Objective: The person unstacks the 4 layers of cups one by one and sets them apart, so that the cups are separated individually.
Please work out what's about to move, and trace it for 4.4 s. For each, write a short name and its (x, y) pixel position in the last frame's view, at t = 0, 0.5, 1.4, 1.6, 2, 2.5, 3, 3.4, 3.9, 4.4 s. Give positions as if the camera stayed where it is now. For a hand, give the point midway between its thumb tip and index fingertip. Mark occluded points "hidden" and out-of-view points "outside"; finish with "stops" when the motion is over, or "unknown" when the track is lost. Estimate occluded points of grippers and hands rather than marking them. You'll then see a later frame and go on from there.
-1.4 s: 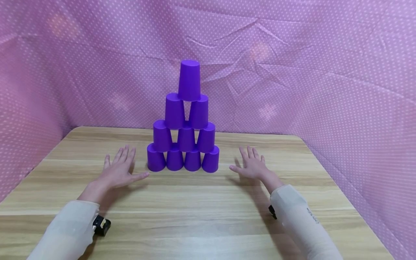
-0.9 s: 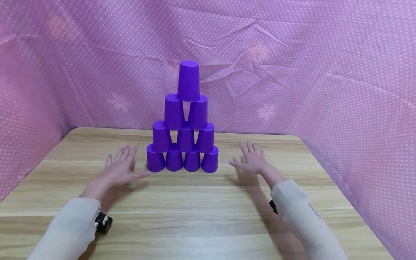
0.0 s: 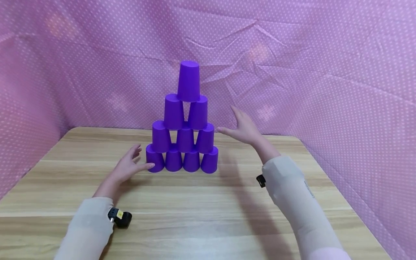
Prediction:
purple plastic cup: (188, 81) (188, 81) (188, 81) (188, 81) (189, 81) (189, 81) (200, 75) (220, 78) (243, 95) (252, 106)
left hand: (143, 153) (147, 154) (151, 155) stops
right hand: (222, 117) (212, 98) (195, 78) (191, 77) (186, 76) (185, 77) (197, 72) (216, 75) (239, 92) (249, 103)

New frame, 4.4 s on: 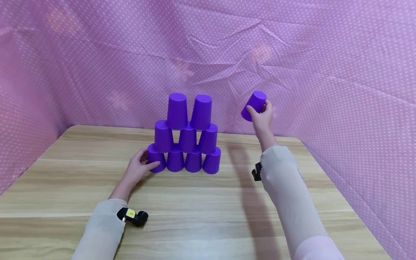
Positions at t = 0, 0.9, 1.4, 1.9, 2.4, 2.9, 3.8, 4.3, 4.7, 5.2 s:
purple plastic cup: (254, 106) (262, 125) (269, 134) (268, 141) (266, 146) stops
right hand: (252, 103) (260, 123) (267, 132) (267, 139) (266, 143) (265, 144) (265, 141) (267, 131) (266, 123) (263, 113)

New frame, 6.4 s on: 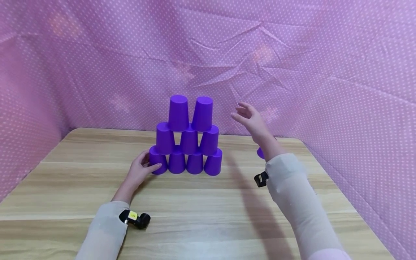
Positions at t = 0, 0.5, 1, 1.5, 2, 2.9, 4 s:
purple plastic cup: (203, 114) (203, 114) (202, 114) (202, 114) (206, 113) (238, 113) (244, 136)
right hand: (232, 109) (215, 108) (204, 107) (199, 108) (204, 107) (237, 108) (243, 131)

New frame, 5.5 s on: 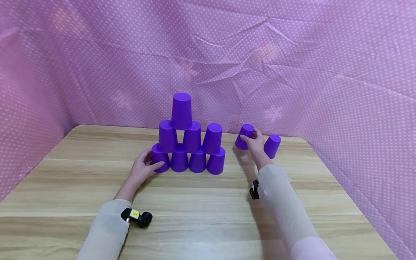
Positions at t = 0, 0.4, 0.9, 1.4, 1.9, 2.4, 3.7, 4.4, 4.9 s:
right hand: (243, 132) (244, 132) (244, 136) (244, 137) (246, 137) (247, 133) (254, 120) (246, 110) (233, 108)

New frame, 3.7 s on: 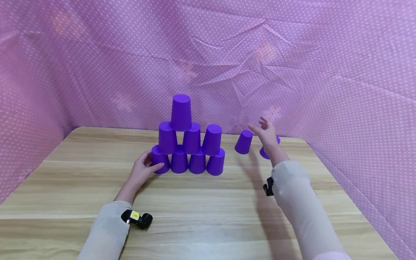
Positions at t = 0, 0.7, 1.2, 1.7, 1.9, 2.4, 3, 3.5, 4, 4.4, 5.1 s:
purple plastic cup: (181, 113) (181, 113) (181, 113) (181, 113) (181, 113) (181, 113) (181, 112) (182, 113) (187, 110) (205, 104) (230, 104)
right hand: (252, 121) (245, 110) (232, 109) (216, 109) (207, 108) (189, 108) (181, 107) (179, 108) (186, 104) (204, 100) (229, 100)

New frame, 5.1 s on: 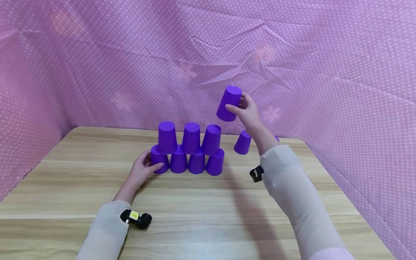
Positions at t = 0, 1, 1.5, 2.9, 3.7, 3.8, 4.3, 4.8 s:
purple plastic cup: (229, 103) (262, 124) (267, 137) (292, 156) (299, 153) stops
right hand: (228, 99) (259, 120) (264, 134) (291, 151) (299, 149) stops

